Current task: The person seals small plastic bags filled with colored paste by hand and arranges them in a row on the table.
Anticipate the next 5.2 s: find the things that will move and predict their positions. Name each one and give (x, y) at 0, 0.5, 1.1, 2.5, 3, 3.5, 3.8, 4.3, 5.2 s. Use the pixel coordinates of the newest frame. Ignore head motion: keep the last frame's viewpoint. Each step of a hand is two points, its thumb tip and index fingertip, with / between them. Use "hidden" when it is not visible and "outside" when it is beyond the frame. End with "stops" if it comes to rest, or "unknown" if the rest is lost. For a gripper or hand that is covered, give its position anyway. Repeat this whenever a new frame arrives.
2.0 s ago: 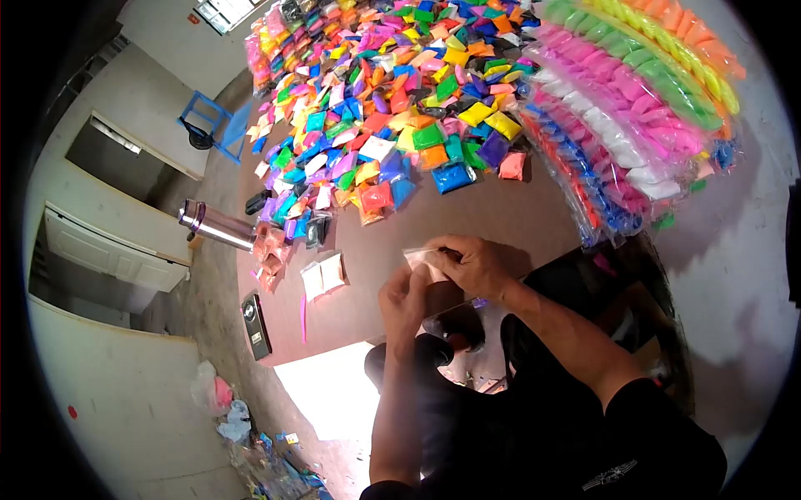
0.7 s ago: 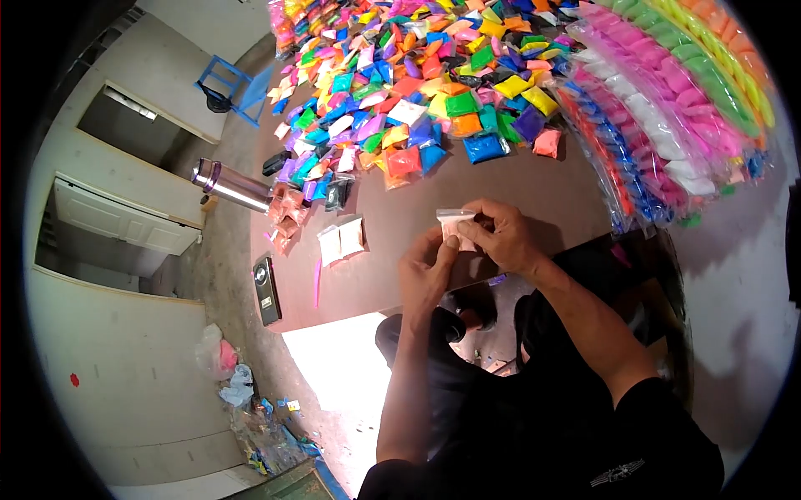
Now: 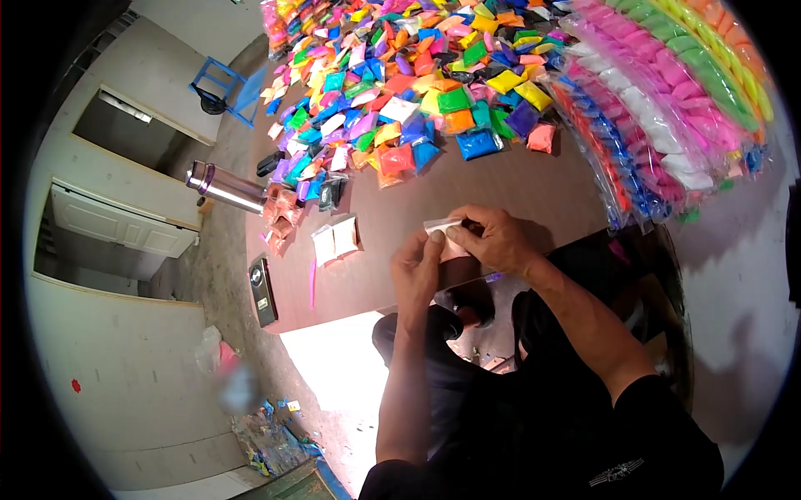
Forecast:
small zip bag of pale peach paste: (447, 239) (449, 244) (442, 237) (438, 216) (439, 214) (441, 224) (445, 231) (445, 240) (446, 238)

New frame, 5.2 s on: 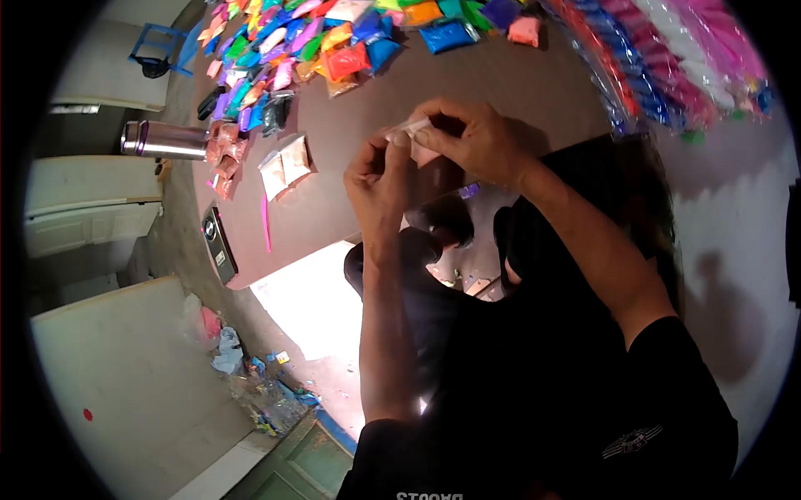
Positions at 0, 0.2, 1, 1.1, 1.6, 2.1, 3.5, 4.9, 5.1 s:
small zip bag of pale peach paste: (417, 141) (414, 141) (415, 133) (416, 134) (416, 128) (422, 121) (414, 118) (418, 145) (420, 142)
left hand: (398, 135)/(405, 138) (400, 137)/(403, 155) (402, 132)/(412, 145) (403, 132)/(412, 145) (409, 133)/(415, 150) (417, 137)/(417, 135) (400, 141)/(397, 135) (402, 140)/(407, 138) (413, 142)/(408, 159)
right hand: (418, 134)/(416, 125) (419, 135)/(416, 121) (418, 126)/(412, 115) (420, 125)/(413, 113) (421, 123)/(414, 112) (428, 116)/(421, 106) (433, 115)/(423, 99) (422, 129)/(417, 125) (425, 126)/(420, 123)

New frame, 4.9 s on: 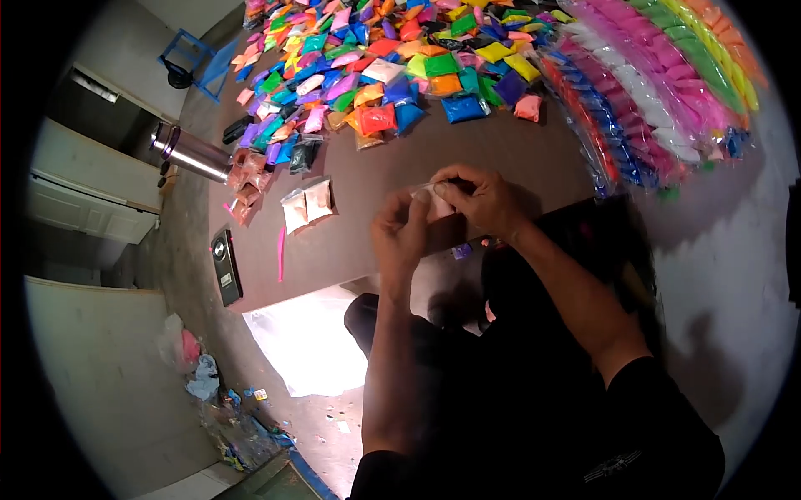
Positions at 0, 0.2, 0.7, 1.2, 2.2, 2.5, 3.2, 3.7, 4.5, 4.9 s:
small zip bag of pale peach paste: (434, 201) (437, 199) (423, 230) (465, 313) (463, 331) (462, 327) (467, 322) (466, 330) (464, 337) (465, 339)
left hand: (422, 195)/(425, 195) (431, 198)/(424, 212) (427, 238)/(418, 241) (463, 328)/(447, 314) (459, 329)/(460, 331) (466, 329)/(466, 331) (475, 332)/(473, 330) (466, 328)/(470, 336) (454, 329)/(459, 332) (455, 329)/(461, 333)
right hand: (440, 188)/(435, 184) (443, 186)/(438, 182) (451, 221)/(456, 195) (474, 300)/(463, 304) (464, 318)/(461, 320) (463, 316)/(461, 322) (473, 309)/(471, 317) (470, 313)/(471, 321) (463, 321)/(464, 324) (464, 322)/(465, 327)

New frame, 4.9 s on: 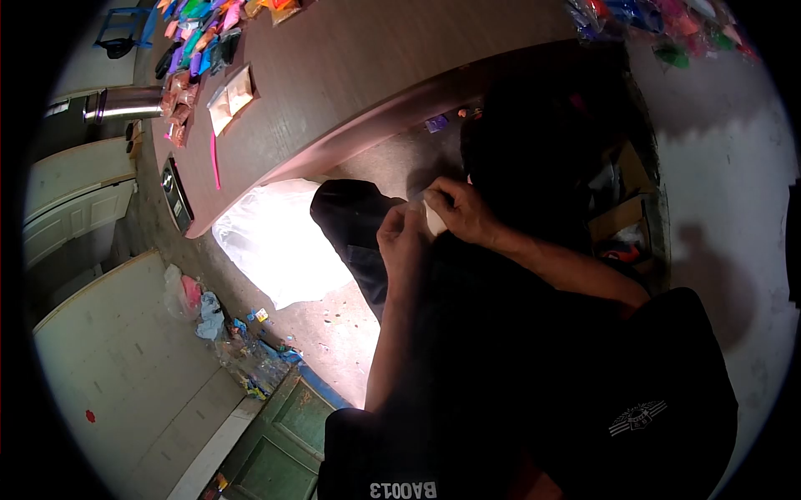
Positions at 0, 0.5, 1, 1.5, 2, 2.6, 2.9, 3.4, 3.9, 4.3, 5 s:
small zip bag of pale peach paste: (429, 216) (430, 214) (431, 207) (432, 203) (434, 201) (439, 194) (433, 190) (422, 201) (412, 202) (416, 202) (431, 197)
left hand: (415, 205)/(424, 209) (410, 204)/(422, 210) (422, 204)/(430, 209) (430, 200)/(441, 219) (431, 201)/(440, 223) (434, 202)/(445, 220) (435, 200)/(444, 214) (428, 208)/(433, 213) (408, 210)/(420, 219) (407, 205)/(415, 215) (432, 190)/(435, 195)
right hand: (425, 196)/(430, 202) (427, 191)/(433, 201) (428, 189)/(433, 199) (431, 184)/(438, 200) (435, 183)/(439, 200) (446, 172)/(440, 189) (444, 172)/(441, 192) (428, 181)/(421, 193) (417, 185)/(413, 198) (423, 181)/(416, 193) (441, 180)/(437, 187)

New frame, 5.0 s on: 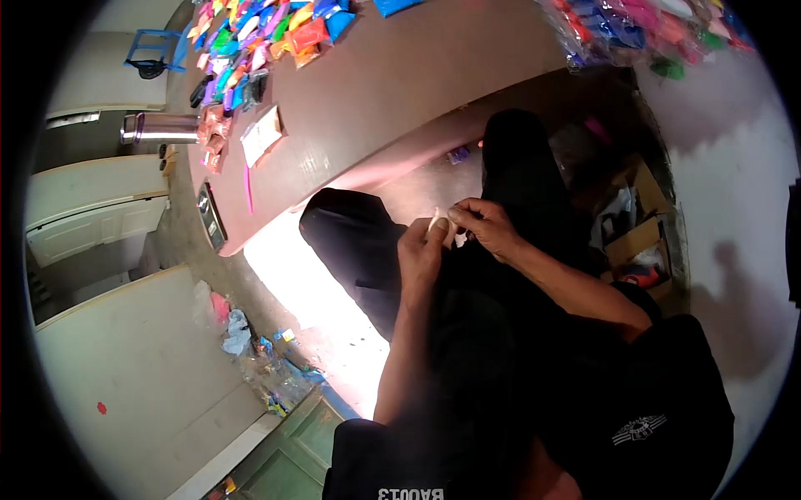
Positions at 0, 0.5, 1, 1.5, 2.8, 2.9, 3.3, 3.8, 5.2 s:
small zip bag of pale peach paste: (443, 227) (442, 228) (442, 234) (442, 230) (442, 219) (446, 217) (446, 218) (445, 222) (311, 358)
left hand: (443, 221)/(446, 225) (435, 213)/(443, 220) (429, 213)/(439, 222) (429, 214)/(437, 219) (436, 216)/(440, 221) (436, 216)/(442, 220) (438, 216)/(443, 223) (435, 215)/(443, 221) (308, 364)/(316, 350)
right hand: (452, 211)/(449, 218) (448, 213)/(446, 218) (445, 219)/(444, 223) (444, 216)/(445, 222) (448, 211)/(447, 216) (451, 207)/(449, 214) (450, 207)/(449, 217) (449, 208)/(449, 214) (328, 359)/(305, 359)

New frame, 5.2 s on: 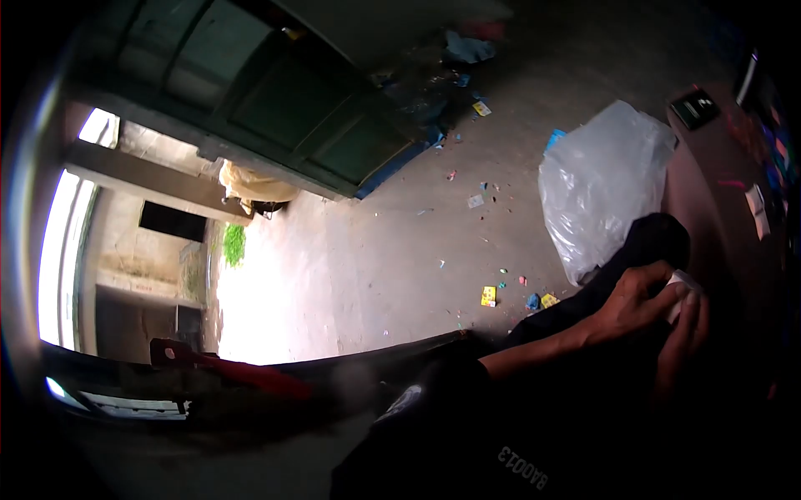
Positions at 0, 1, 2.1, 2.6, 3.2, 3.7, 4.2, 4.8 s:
small zip bag of pale peach paste: (681, 289) (592, 206) (570, 221) (583, 224) (639, 252) (663, 262) (680, 278) (745, 306)
left hand: (679, 286)/(677, 288) (577, 215)/(578, 220) (558, 225)/(560, 231) (575, 221)/(575, 228) (637, 223)/(634, 227) (667, 233)/(666, 235) (679, 255)/(676, 266) (753, 293)/(736, 306)
right hand: (678, 310)/(696, 298) (613, 197)/(607, 197) (592, 205)/(583, 211) (601, 212)/(595, 215) (644, 251)/(651, 227) (679, 241)/(673, 232) (691, 273)/(695, 262) (755, 298)/(746, 310)

